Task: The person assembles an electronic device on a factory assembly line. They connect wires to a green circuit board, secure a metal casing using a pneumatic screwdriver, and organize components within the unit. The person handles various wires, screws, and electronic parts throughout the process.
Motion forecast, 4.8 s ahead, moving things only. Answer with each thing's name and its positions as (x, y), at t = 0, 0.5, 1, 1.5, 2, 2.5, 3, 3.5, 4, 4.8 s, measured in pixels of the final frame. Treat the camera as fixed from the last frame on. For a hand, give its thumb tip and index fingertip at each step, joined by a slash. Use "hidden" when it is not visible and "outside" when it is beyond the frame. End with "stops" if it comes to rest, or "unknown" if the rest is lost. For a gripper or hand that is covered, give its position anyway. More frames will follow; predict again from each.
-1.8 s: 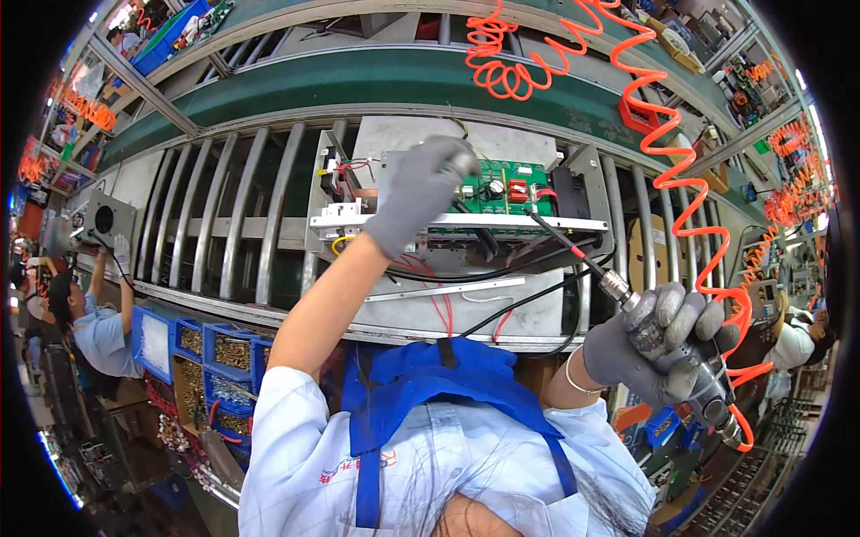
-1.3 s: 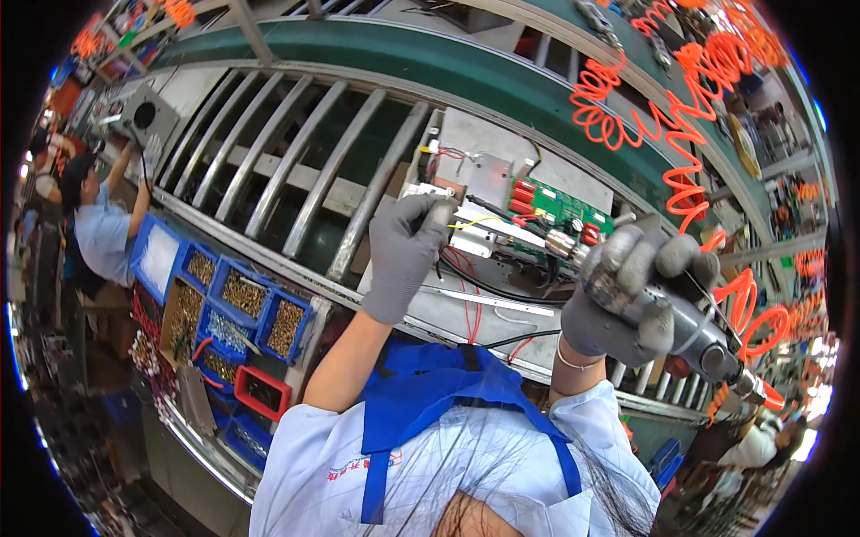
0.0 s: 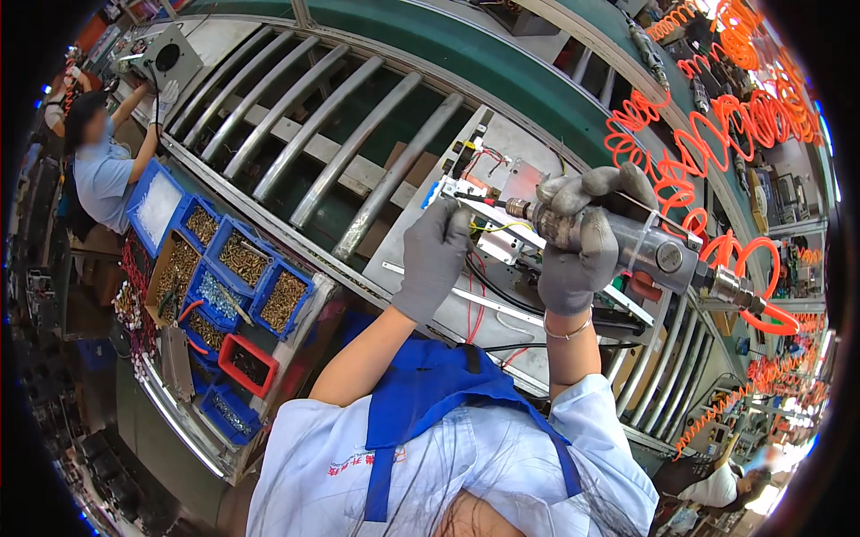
pneumatic screwdriver: (621, 242) (594, 207) (562, 117) (541, 95) (527, 86) (466, 277) (385, 293) (410, 321) (532, 416) (559, 382)
thin yellow wire: (500, 227) (497, 217) (495, 205) (495, 205) (502, 202) hidden hidden hidden (538, 223) (538, 223)
left hand: (467, 213)/(464, 215) (469, 226)/(456, 211) (468, 200)/(458, 186) (471, 200)/(458, 185) (476, 198)/(462, 183) (460, 251)/(456, 203) (220, 288)/(208, 274) (206, 292)/(206, 288) (197, 271)/(195, 276) (452, 310)/(460, 304)
right hand: (591, 222)/(625, 161) (536, 176)/(578, 127) (490, 115)/(501, 69) (477, 100)/(483, 64) (474, 92)/(475, 57) (420, 296)/(449, 167) (400, 284)/(386, 302) (401, 332)/(390, 299) (524, 427)/(520, 393) (563, 361)/(551, 367)

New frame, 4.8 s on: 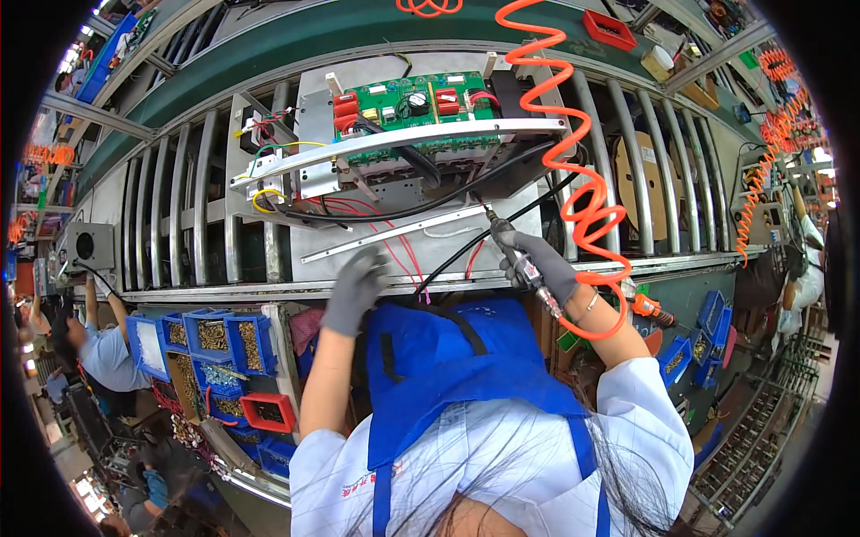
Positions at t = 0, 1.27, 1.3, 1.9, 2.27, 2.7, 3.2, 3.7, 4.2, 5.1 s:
pneumatic screwdriver: (521, 262) (559, 311) (562, 307) (535, 301) (527, 289) (526, 284) (531, 282) (529, 280) (524, 278) (521, 276)
left hand: (366, 261)/(375, 250) (455, 203)/(467, 209) (458, 200)/(469, 206) (491, 162)/(501, 159) (505, 147)/(518, 154) (489, 160)/(506, 157) (480, 83)/(493, 82) (492, 88)/(502, 98) (493, 123)/(500, 120) (486, 126)/(508, 121)
right hand: (507, 237)/(504, 251) (553, 309)/(531, 279) (548, 301)/(531, 276) (524, 321)/(527, 262) (512, 310)/(527, 257) (514, 301)/(517, 253) (539, 294)/(515, 251) (539, 295)/(514, 251) (532, 297)/(508, 264) (518, 289)/(513, 257)

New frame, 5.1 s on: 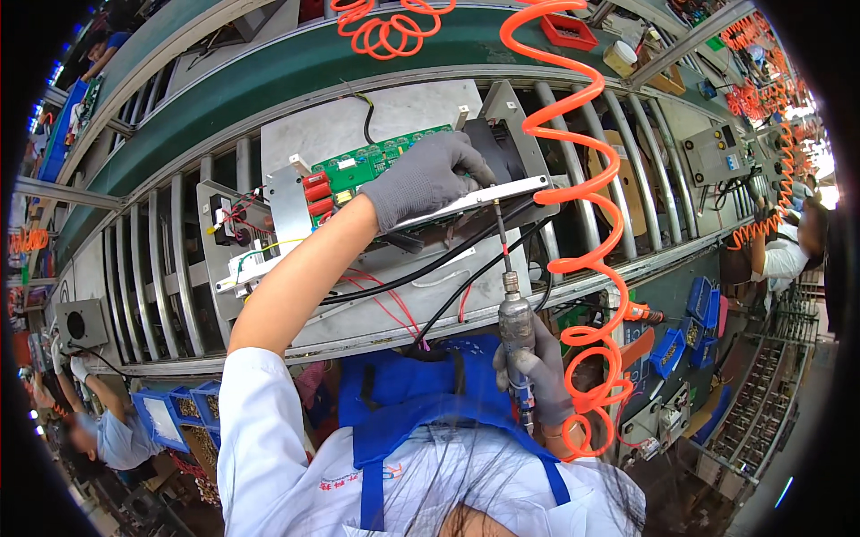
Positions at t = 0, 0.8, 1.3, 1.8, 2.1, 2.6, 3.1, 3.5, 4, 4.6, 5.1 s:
pneumatic screwdriver: (517, 338) (427, 382) (384, 381) (370, 389) (360, 386) (353, 379) (350, 382) (543, 369) (609, 247) (603, 246) (597, 246)
metal chassis with green circuit board: (376, 195) (376, 195) (376, 195) (376, 195) (376, 195) (376, 195) (376, 195) (376, 195) (376, 195) (339, 217) (337, 193)
long thin metal strip: (396, 283) (396, 283) (396, 283) (396, 283) (396, 283) (396, 283) (396, 283) (396, 283) (388, 296) (322, 323) (218, 255)
left hand: (466, 189)/(488, 179) (324, 182)/(344, 178) (313, 237)/(330, 231) (297, 246)/(311, 235) (293, 246)/(312, 232) (285, 248)/(310, 234) (270, 244)/(292, 234) (338, 364)/(345, 349) (393, 302)/(388, 294) (241, 323)/(244, 308) (227, 204)/(229, 195)
right hand: (517, 356)/(506, 315) (413, 416)/(419, 352) (360, 414)/(379, 353) (349, 426)/(367, 363) (339, 419)/(357, 359) (326, 407)/(353, 353) (325, 413)/(343, 356) (564, 344)/(545, 339) (599, 238)/(609, 242) (429, 116)/(422, 70) (458, 102)/(455, 107)

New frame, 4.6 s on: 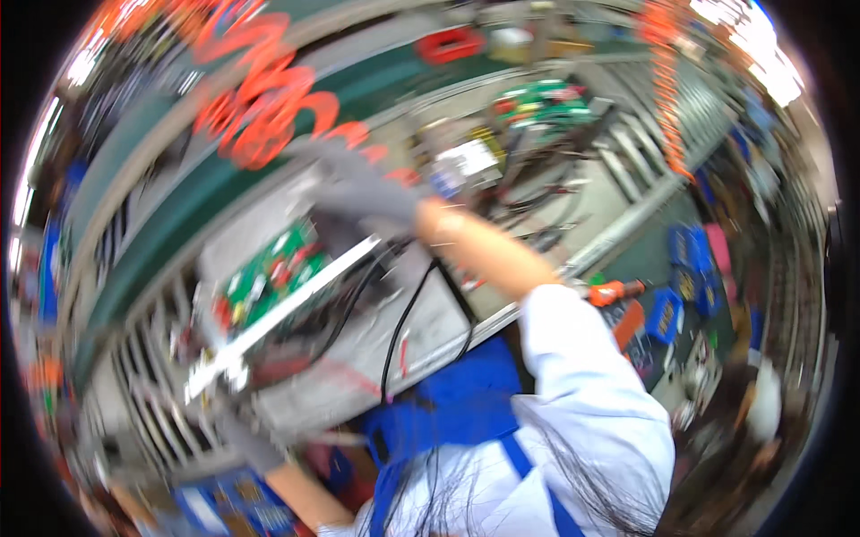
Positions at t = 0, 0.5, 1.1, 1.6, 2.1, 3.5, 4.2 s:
metal chassis with green circuit board: (282, 295) (285, 273) (255, 292) (271, 317) (282, 320) (250, 357) (250, 357)
long thin metal strip: (302, 387) (207, 341) (248, 160) (223, 235) (240, 273) (298, 345) (268, 370)
left hand: (224, 395)/(227, 383) (200, 299)/(202, 290) (220, 202)/(214, 196) (181, 288)/(168, 266) (277, 441)/(260, 441) (326, 355)/(319, 339) (343, 429)/(341, 409)
right hand: (299, 202)/(291, 161) (338, 173)/(341, 177) (267, 459)/(253, 448) (344, 335)/(332, 309) (389, 209)/(396, 205) (378, 287)/(363, 292) (357, 350)/(342, 331)

